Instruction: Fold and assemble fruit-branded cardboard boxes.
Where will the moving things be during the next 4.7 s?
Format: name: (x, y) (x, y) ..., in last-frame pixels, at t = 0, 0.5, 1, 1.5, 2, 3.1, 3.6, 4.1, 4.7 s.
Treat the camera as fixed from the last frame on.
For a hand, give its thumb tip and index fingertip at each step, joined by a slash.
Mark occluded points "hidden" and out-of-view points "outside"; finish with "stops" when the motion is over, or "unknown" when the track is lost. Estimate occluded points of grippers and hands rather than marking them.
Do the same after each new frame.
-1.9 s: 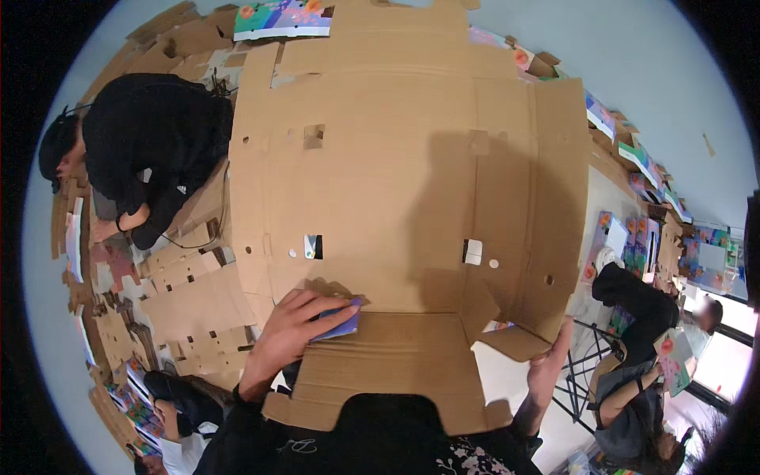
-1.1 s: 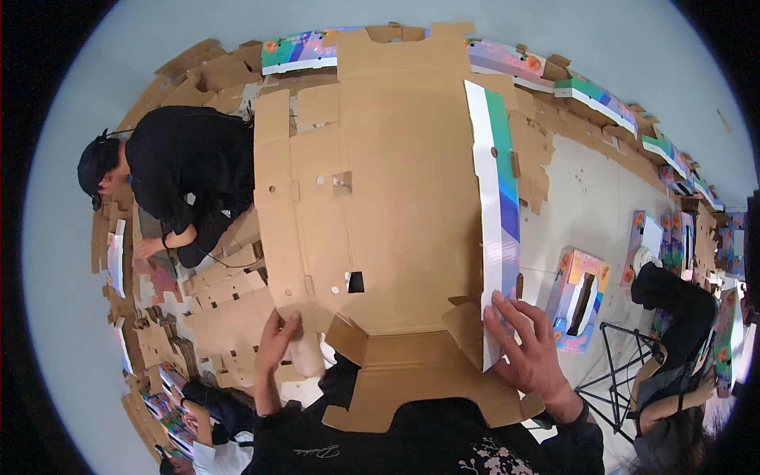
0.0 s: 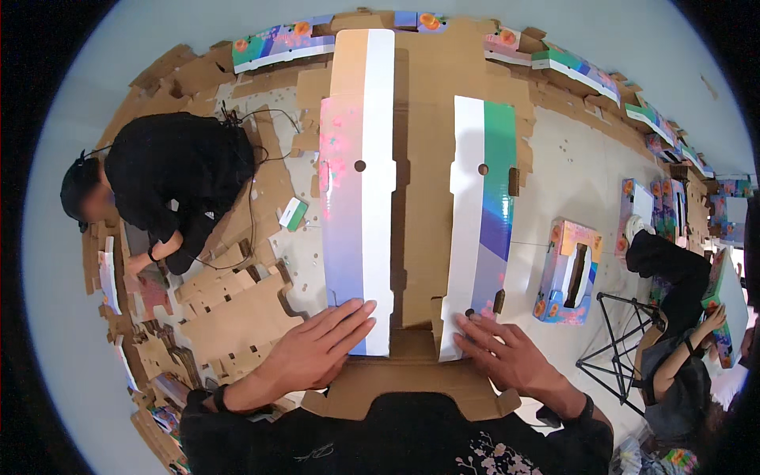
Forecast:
peach-printed cardboard box: (418, 220) (424, 215) (420, 209) (426, 209) (428, 211) (433, 215) (437, 213) (432, 212) (430, 211)
left hand: (338, 362)/(368, 318) (364, 356)/(372, 316) (362, 323)/(310, 270) (339, 308)/(338, 267) (343, 314)/(356, 278) (346, 302)/(359, 272) (350, 302)/(344, 260) (344, 296)/(337, 252) (341, 294)/(336, 255)
right hand: (485, 364)/(460, 333) (462, 357)/(461, 343) (508, 284)/(507, 262) (506, 282)/(501, 270) (536, 301)/(520, 266) (509, 287)/(514, 265) stops

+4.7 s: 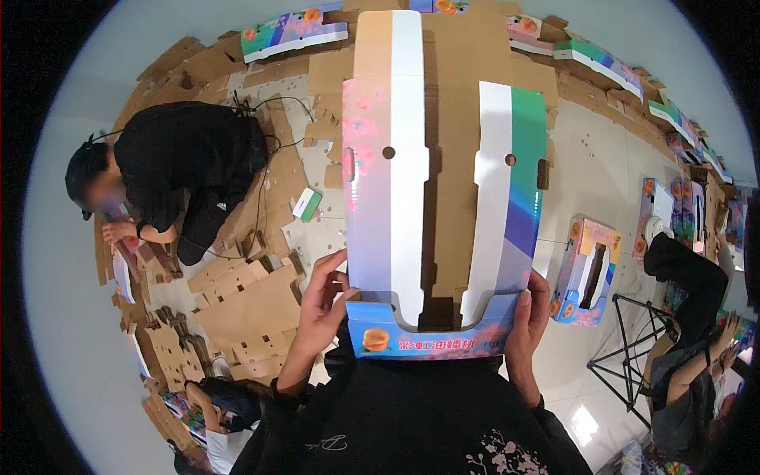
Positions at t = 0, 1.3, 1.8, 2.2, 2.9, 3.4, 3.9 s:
peach-printed cardboard box: (446, 211) (436, 215) (435, 208) (433, 210) (397, 133) (420, 140) (414, 172)
left hand: (352, 295)/(347, 256) (419, 314)/(416, 303) (337, 163)/(336, 149) (335, 169)/(338, 152) (270, 175)/(293, 135) (432, 277)/(416, 235) (240, 269)/(238, 253)
right hand: (528, 294)/(527, 270) (461, 320)/(459, 296) (531, 173)/(518, 163) (530, 179)/(524, 161) (637, 248)/(656, 193) (454, 263)/(473, 178) (503, 213)/(464, 185)

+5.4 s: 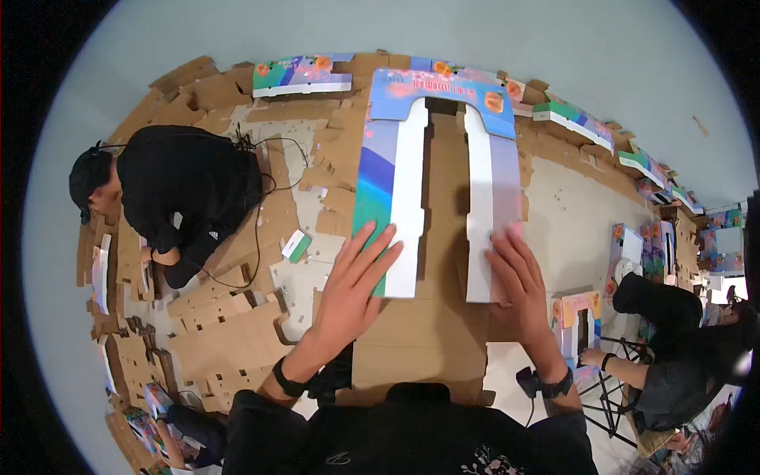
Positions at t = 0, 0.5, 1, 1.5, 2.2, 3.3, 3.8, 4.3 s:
peach-printed cardboard box: (439, 216) (439, 219) (443, 215) (444, 197) (435, 278) (445, 255) (447, 254) (545, 294)
left hand: (375, 288)/(400, 243) (346, 330)/(332, 312) (368, 338)/(357, 307) (373, 284)/(358, 258) (356, 401)/(343, 337) (355, 327)/(360, 297) (368, 311)/(356, 273) (462, 337)/(475, 301)
right hand: (493, 288)/(487, 253) (502, 333)/(512, 329) (475, 345)/(485, 323) (484, 308)/(499, 277) (486, 403)/(521, 334) (507, 325)/(510, 301) (508, 322)/(532, 299) (515, 327)/(551, 310)

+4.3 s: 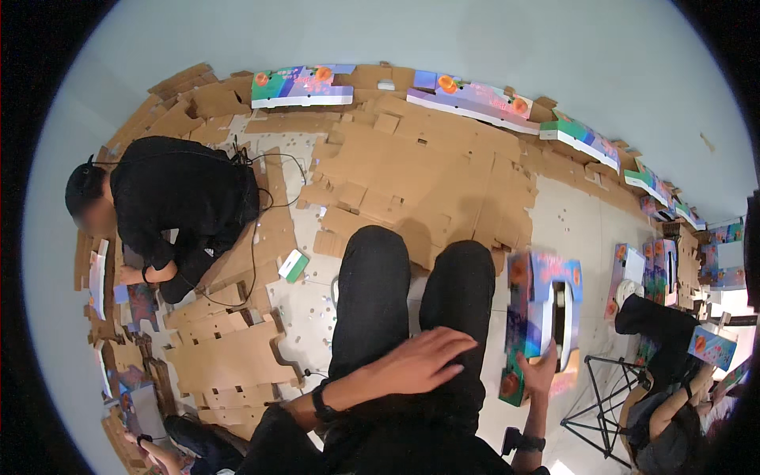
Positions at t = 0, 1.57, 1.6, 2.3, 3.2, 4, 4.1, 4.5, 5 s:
peach-printed cardboard box: (546, 323) (561, 350) stops
peach-printed cardboard box: (418, 184) (417, 179) (417, 178) (425, 154) (380, 276) (417, 310) (420, 307) (397, 282) (407, 270)
left hand: (461, 377)/(476, 341) (355, 345)/(365, 339) (358, 345)/(368, 338) (397, 326)/(404, 320) (380, 343)/(359, 305) (362, 384)/(350, 381) (348, 401)/(336, 396) (339, 394)/(274, 366) (362, 411)/(363, 370)
right hand: (515, 357)/(552, 338) (479, 266)/(495, 265) (483, 267)/(501, 266) (525, 202)/(522, 208) (353, 366)/(342, 374) (538, 335)/(555, 317) (528, 348)/(551, 325) (479, 393)/(489, 386) (473, 416)/(481, 398)

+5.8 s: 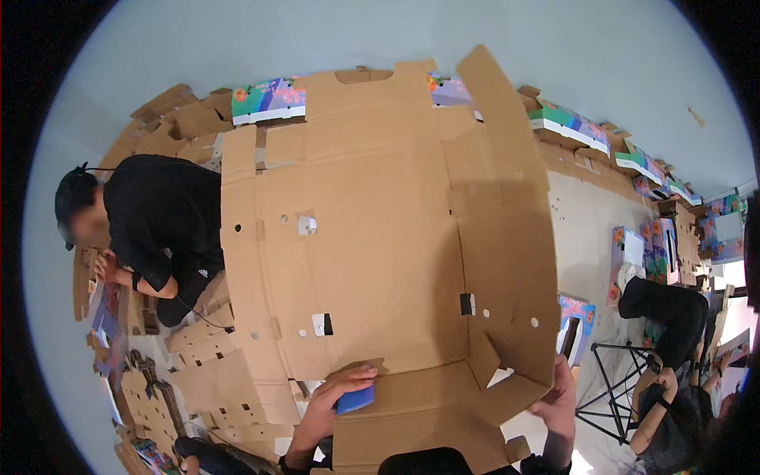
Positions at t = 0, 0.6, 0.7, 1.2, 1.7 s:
peach-printed cardboard box: (386, 267) (367, 270) (368, 271) (387, 265) (409, 279)
left hand: (374, 413)/(370, 386) (270, 380)/(246, 358) (273, 390)/(262, 373) (335, 403)/(305, 355) (346, 434)/(374, 410)
right hand: (528, 409)/(542, 346) (478, 379)/(457, 358) (473, 382)/(452, 360) (468, 387)/(442, 359) (476, 431)/(446, 405)

